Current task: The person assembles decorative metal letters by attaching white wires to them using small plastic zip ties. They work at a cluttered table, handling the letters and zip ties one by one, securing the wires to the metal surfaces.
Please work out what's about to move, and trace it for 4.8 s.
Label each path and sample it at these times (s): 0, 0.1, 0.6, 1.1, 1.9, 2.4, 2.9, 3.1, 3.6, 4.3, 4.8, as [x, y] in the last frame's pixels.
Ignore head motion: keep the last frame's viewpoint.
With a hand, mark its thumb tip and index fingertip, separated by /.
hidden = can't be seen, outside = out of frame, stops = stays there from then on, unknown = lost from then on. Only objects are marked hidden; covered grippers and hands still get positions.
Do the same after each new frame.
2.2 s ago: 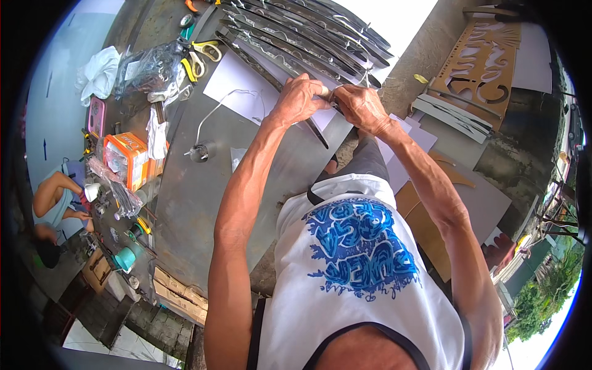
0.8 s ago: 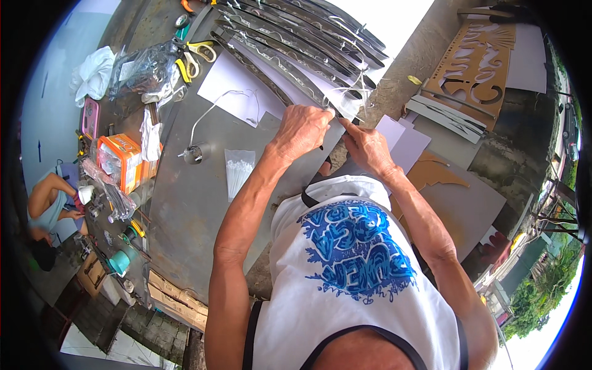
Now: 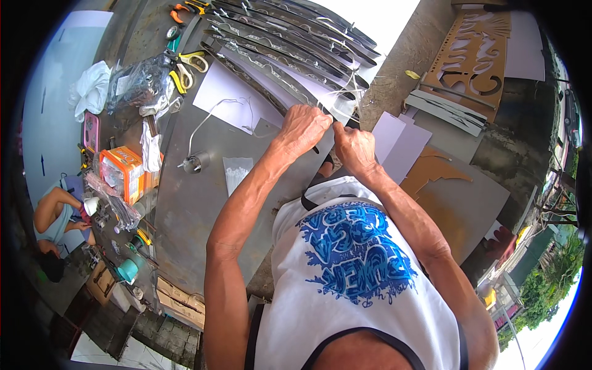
curved dark metal strip with wire: [278, 77] [277, 77] [277, 77] [277, 80] [280, 79] [280, 79] [272, 74] [268, 71] [268, 78] stops
left hand: [319, 122]/[321, 123] [321, 125]/[323, 125] [332, 131]/[323, 130] [332, 138]/[330, 125] [284, 112]/[281, 102] [275, 140]/[269, 129] [331, 119]/[320, 84] [326, 120]/[323, 98] [309, 126]/[315, 108] [364, 134]/[363, 116] [357, 128]/[352, 118]
right hand: [340, 138]/[341, 132] [339, 137]/[340, 132] [341, 141]/[347, 138] [340, 138]/[344, 135] [363, 123]/[361, 117] [354, 103]/[346, 91] [355, 103]/[344, 92] [350, 122]/[345, 116] [353, 123]/[353, 119] [372, 43]/[371, 31] [370, 85]/[359, 76]

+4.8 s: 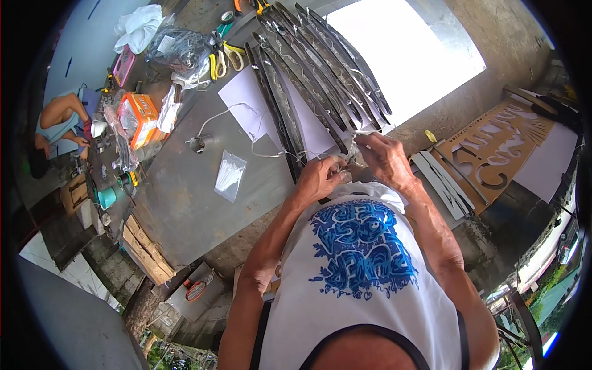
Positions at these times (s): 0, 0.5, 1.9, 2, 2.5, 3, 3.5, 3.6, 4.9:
curved dark metal strip with wire: [331, 69] [331, 69] [331, 69] [331, 69] [329, 64] [330, 53] [334, 52] stops
curved dark metal strip with wire: [341, 67] [341, 67] [341, 67] [341, 67] [338, 60] [340, 48] [347, 47] stops
curved dark metal strip with wire: [352, 61] [352, 61] [352, 61] [352, 61] [347, 55] [350, 42] [357, 39] stops
curved dark metal strip with wire: [360, 57] [360, 57] [360, 57] [360, 57] [355, 51] [358, 38] [366, 34] stops
left hand: [341, 176]/[341, 165] [333, 160]/[332, 155] [327, 146]/[322, 144] [328, 145]/[324, 142] stops
right hand: [365, 150]/[359, 138] [345, 159]/[342, 151] [368, 121]/[372, 118] [370, 118]/[374, 115] [357, 114]/[369, 94] [373, 97]/[379, 72] [374, 110]/[389, 100] [361, 121]/[372, 114] [392, 174]/[393, 173]

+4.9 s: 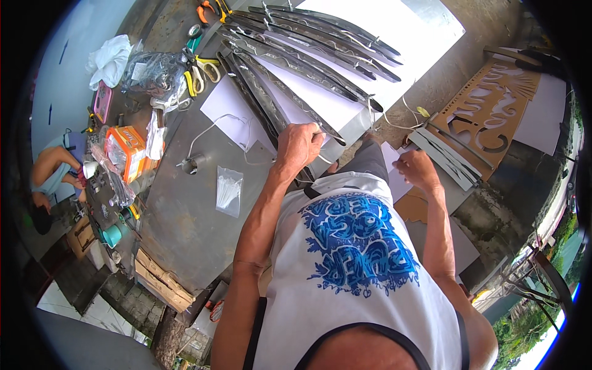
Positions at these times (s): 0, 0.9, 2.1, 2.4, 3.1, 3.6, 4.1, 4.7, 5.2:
clear bag of zip ties: [228, 191] [228, 191] [250, 183] [245, 185] [250, 187] [247, 182] [245, 182] [234, 193] [219, 203]
white zip tie: hidden hidden hidden hidden hidden hidden hidden [246, 151] [227, 156]
left hand: [323, 135]/[318, 134] [232, 178]/[218, 176] [256, 173]/[252, 173] [256, 176]/[248, 172] [261, 173]/[254, 175] [242, 171]/[246, 179] [244, 173]/[245, 176] [227, 192]/[221, 194] [228, 162]/[216, 159]
right hand: [394, 157]/[394, 156] [345, 150]/[344, 134] [266, 165]/[257, 163] [262, 166]/[249, 160] [257, 168]/[248, 164] [246, 169]/[241, 158] [244, 169]/[243, 163] [242, 135]/[244, 133] [229, 135]/[232, 131]

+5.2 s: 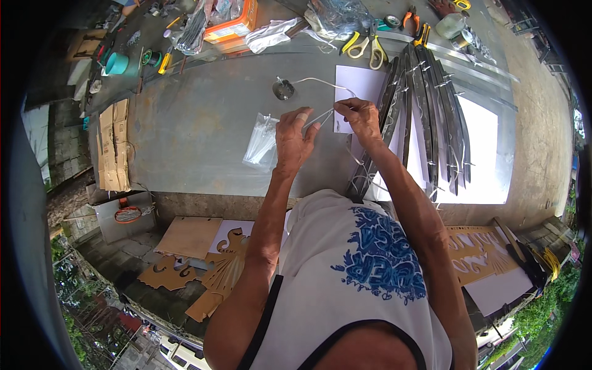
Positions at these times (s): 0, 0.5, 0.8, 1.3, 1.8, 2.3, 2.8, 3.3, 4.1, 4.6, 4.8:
curved dark metal strip with wire: [408, 120] [408, 120] [408, 120] [408, 120] [408, 120] [408, 120] [408, 120] [405, 151] [406, 137] stops
white zip tie: [318, 117] [352, 136] [371, 171] [384, 182] [395, 191] [404, 199] [395, 188] [395, 180] [395, 168] [390, 158] [389, 159]
left hand: [317, 123]/[312, 110] [345, 139]/[344, 137] [367, 169]/[368, 167] [382, 191]/[382, 189] [383, 206]/[382, 201] [383, 190]/[384, 181] [386, 182]/[378, 179] [401, 147]/[402, 145] [391, 166]/[398, 156] [381, 148]/[381, 147] [376, 146]/[375, 146]
right hand: [337, 107]/[337, 106] [379, 144]/[375, 130] [377, 183]/[378, 175] [394, 219]/[402, 207] [385, 224]/[392, 216] [400, 207]/[394, 202] [395, 192]/[389, 190] [407, 193]/[408, 187] [401, 177]/[401, 171] [403, 175]/[402, 167] [399, 175]/[398, 167]

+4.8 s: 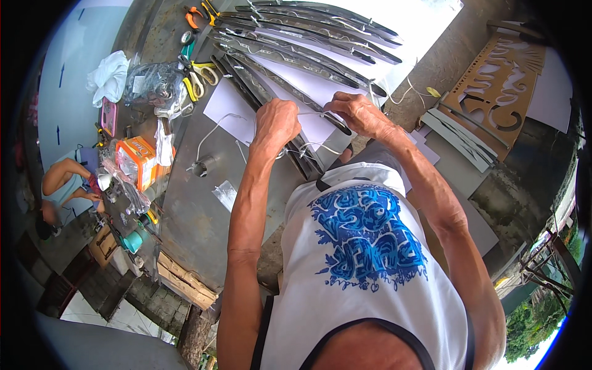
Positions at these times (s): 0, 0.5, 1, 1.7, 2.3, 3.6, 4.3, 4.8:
white zip tie: [312, 113] [313, 115] [316, 114] [323, 116] [328, 113] [329, 112] [324, 112] [329, 114]
left hand: [290, 118]/[291, 118] [295, 118]/[297, 115] [314, 122]/[311, 114] [328, 126]/[324, 121] [332, 120]/[322, 114] [332, 117]/[307, 106] [329, 120]/[311, 106] [320, 117]/[320, 107]
right hand: [335, 113]/[326, 108] [330, 114]/[326, 111] [329, 114]/[327, 110] [335, 118]/[329, 114] [339, 115]/[335, 110] stops

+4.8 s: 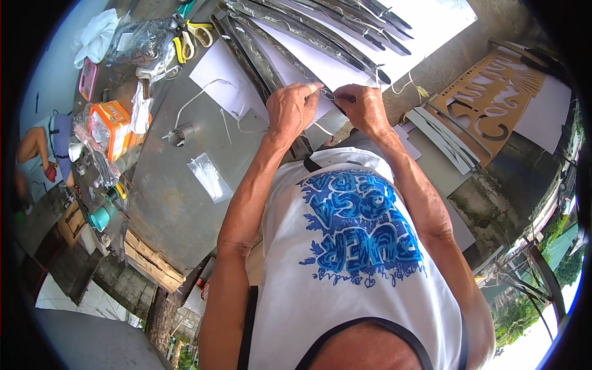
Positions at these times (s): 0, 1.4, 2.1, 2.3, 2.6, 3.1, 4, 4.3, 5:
white zip tie: [327, 92] [331, 98] [328, 96] [329, 96] [326, 100] [326, 107] stops
left hand: [316, 93]/[318, 84] [317, 91]/[324, 87] [315, 91]/[323, 88] [314, 93]/[322, 88] [313, 101]/[324, 92] [315, 114]/[318, 102] [326, 110]/[322, 99] stops
right hand: [338, 100]/[337, 93] [344, 99]/[341, 94] [338, 101]/[337, 92] [340, 103]/[338, 96] [342, 103]/[339, 98] [340, 114]/[340, 111] [333, 117]/[329, 116] stops

